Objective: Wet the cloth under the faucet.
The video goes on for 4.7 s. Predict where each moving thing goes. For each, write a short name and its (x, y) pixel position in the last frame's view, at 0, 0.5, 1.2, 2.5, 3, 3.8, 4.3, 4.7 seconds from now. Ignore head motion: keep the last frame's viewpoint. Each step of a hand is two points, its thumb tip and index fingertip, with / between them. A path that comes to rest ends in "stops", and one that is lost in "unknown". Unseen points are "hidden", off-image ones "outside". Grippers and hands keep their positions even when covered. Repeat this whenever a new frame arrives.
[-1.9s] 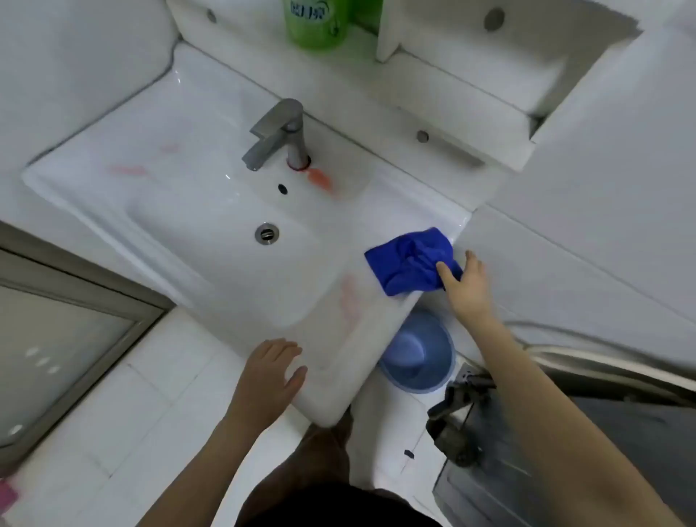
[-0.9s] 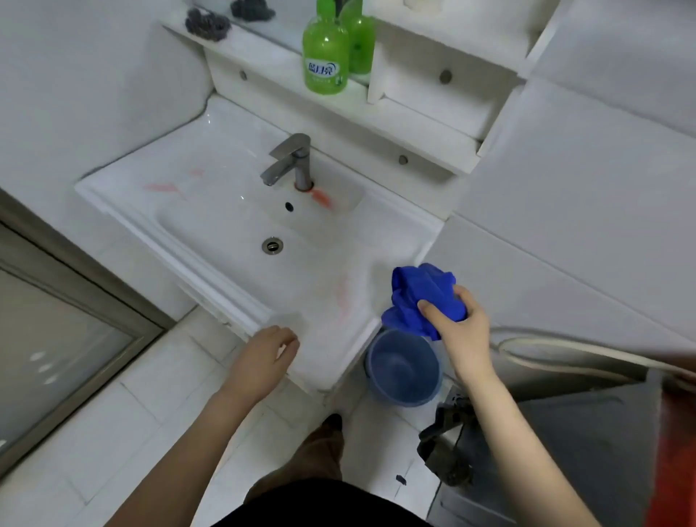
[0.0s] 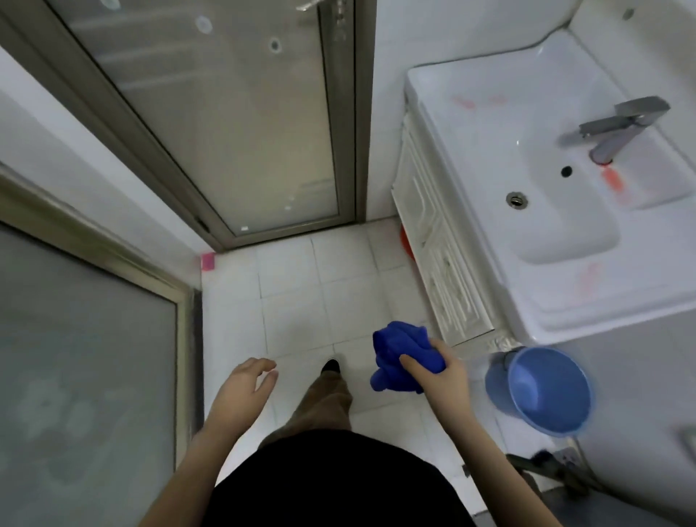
blue cloth: (403, 356) (403, 237) (431, 82) (527, 162) (511, 189) (523, 196) (527, 197) (532, 191)
left hand: (273, 370)/(276, 365) (298, 228)/(302, 228) (369, 76)/(368, 89) (480, 142)/(471, 154) (478, 154)/(475, 160) (523, 176)/(531, 176) (537, 186)/(534, 187) (528, 183)/(526, 177)
right hand: (404, 360)/(413, 346) (399, 239)/(413, 226) (430, 85)/(441, 78) (524, 167)/(532, 173) (529, 195)/(519, 208) (544, 207)/(548, 206) (502, 206)/(524, 211) (536, 208)/(539, 206)

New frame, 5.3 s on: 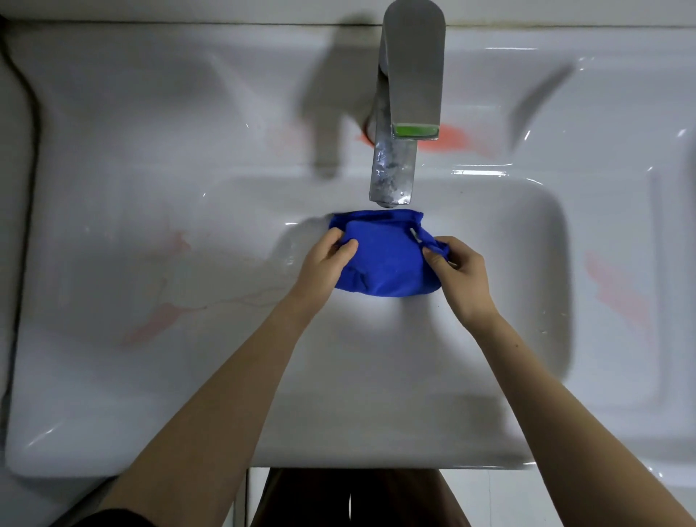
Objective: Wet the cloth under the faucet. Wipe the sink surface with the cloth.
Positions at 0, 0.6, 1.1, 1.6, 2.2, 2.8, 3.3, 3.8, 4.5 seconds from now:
blue cloth: (385, 254) (374, 251) (372, 252) (343, 297) (206, 329) (153, 344) (142, 319) (157, 245) (128, 267)
left hand: (355, 244)/(343, 258) (313, 255)/(315, 238) (312, 254)/(316, 242) (147, 363)/(166, 338) (98, 427)/(111, 404) (95, 427)/(112, 402) (86, 431)/(108, 403) (84, 430)/(111, 401) (91, 429)/(110, 400)
right hand: (429, 252)/(421, 250) (394, 252)/(421, 246) (396, 250)/(392, 239) (356, 290)/(359, 292) (191, 328)/(208, 304) (140, 342)/(144, 316) (148, 325)/(130, 311) (149, 194)/(171, 231) (99, 266)/(126, 241)

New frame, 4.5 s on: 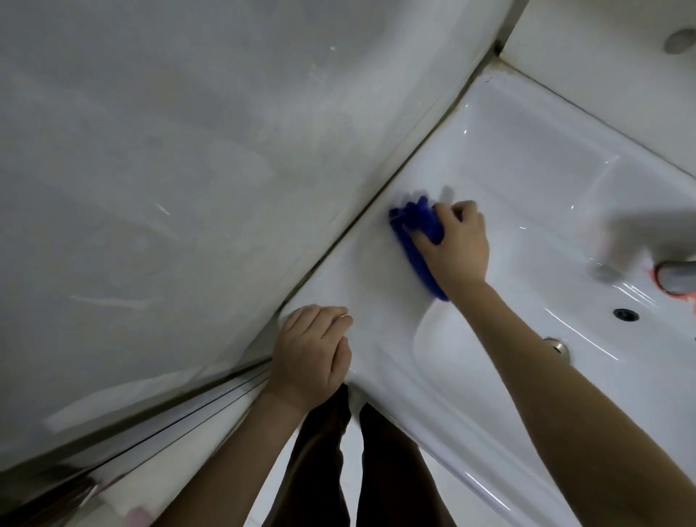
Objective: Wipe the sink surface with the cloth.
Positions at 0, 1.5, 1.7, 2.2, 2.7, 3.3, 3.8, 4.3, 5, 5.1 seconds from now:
blue cloth: (423, 240) (398, 280) (482, 195) (426, 393) (398, 386) (410, 400) (495, 472) outside outside outside
left hand: (341, 334)/(348, 320) (339, 351)/(340, 336) (339, 350)/(339, 337) (338, 350)/(336, 338) (336, 349)/(335, 341) (335, 351)/(333, 343) (333, 350)/(335, 345) (335, 345)/(331, 350) (332, 342)/(328, 343) (334, 343)/(330, 344)
right hand: (413, 228)/(432, 222) (398, 290)/(402, 265) (475, 176)/(496, 174) (412, 391)/(421, 368) (389, 367)/(394, 368) (405, 378)/(416, 388) (489, 446)/(499, 471) outside outside outside

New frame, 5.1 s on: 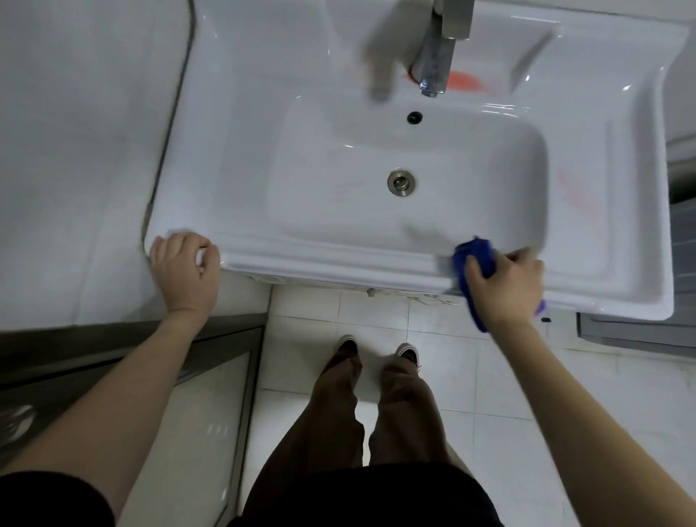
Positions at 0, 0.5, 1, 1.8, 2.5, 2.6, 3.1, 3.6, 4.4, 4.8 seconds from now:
blue cloth: (483, 277) (498, 276) (500, 279) (576, 289) (572, 287) (623, 293) (552, 286) (569, 282) (649, 238) (656, 284)
left hand: (205, 247)/(206, 252) (207, 246)/(209, 250) (444, 285)/(436, 281) (456, 280)/(439, 284) (456, 281)/(435, 284) (456, 281)/(435, 284) (494, 284)/(473, 286) (497, 282)/(473, 288) stops
right hand: (475, 260)/(484, 276) (493, 258)/(497, 278) (492, 261)/(501, 274) (575, 270)/(575, 284) (570, 268)/(568, 279) (624, 272)/(624, 291) (546, 273)/(549, 282) (561, 273)/(570, 289) (645, 227)/(644, 231) (639, 282)/(645, 282)

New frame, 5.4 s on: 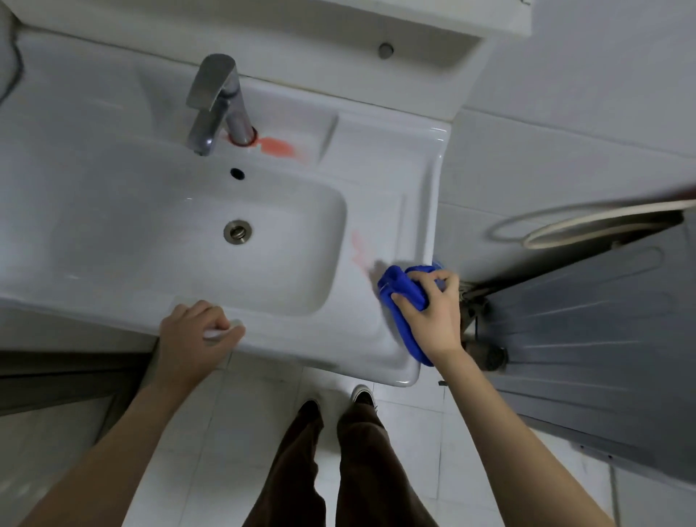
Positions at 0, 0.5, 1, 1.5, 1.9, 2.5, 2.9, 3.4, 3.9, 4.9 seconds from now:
blue cloth: (407, 304) (410, 289) (403, 287) (405, 264) (407, 252) (400, 317) (414, 225) (407, 274) (413, 240) (386, 193)
left hand: (238, 327)/(221, 337) (240, 328)/(223, 335) (239, 328)/(221, 334) (240, 329)/(222, 334) (240, 329)/(221, 334) (388, 366)/(372, 363) (386, 363)/(371, 362) (382, 362)/(371, 363) (372, 338)/(370, 357) (365, 349)/(366, 358)
right hand: (396, 298)/(406, 277) (403, 276)/(415, 268) (394, 271)/(399, 268) (399, 250)/(416, 259) (399, 239)/(411, 244) (391, 306)/(402, 308) (406, 215)/(417, 218) (398, 266)/(407, 264) (404, 229)/(417, 231) (377, 175)/(391, 178)

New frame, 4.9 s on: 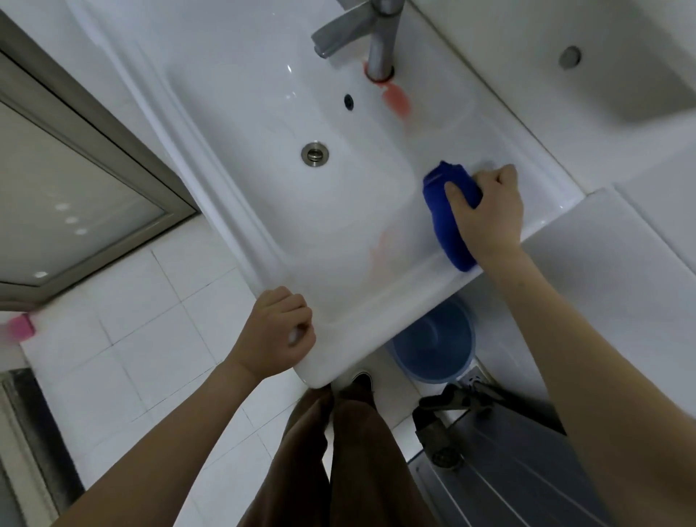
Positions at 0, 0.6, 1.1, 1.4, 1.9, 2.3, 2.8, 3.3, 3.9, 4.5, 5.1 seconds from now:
blue cloth: (450, 210) (415, 200) (422, 191) (342, 270) (321, 261) (389, 235) (441, 205) (440, 215) (474, 193) (367, 266) (304, 282)
left hand: (306, 323)/(298, 330) (307, 323)/(299, 330) (308, 318)/(302, 327) (308, 318)/(303, 328) (305, 317)/(301, 328) (302, 335)/(300, 322) (301, 333)/(297, 322) (301, 335)/(299, 323) (302, 330)/(301, 322) (301, 337)/(303, 323) (302, 335)/(303, 324)
right hand: (455, 185)/(468, 200) (405, 201)/(425, 182) (414, 179)/(438, 182) (339, 267)/(347, 253) (313, 256)/(327, 245) (377, 223)/(400, 216) (431, 196)/(455, 187) (436, 211)/(450, 193) (478, 198)/(487, 180) (361, 260)/(374, 242) (304, 278)/(311, 262)

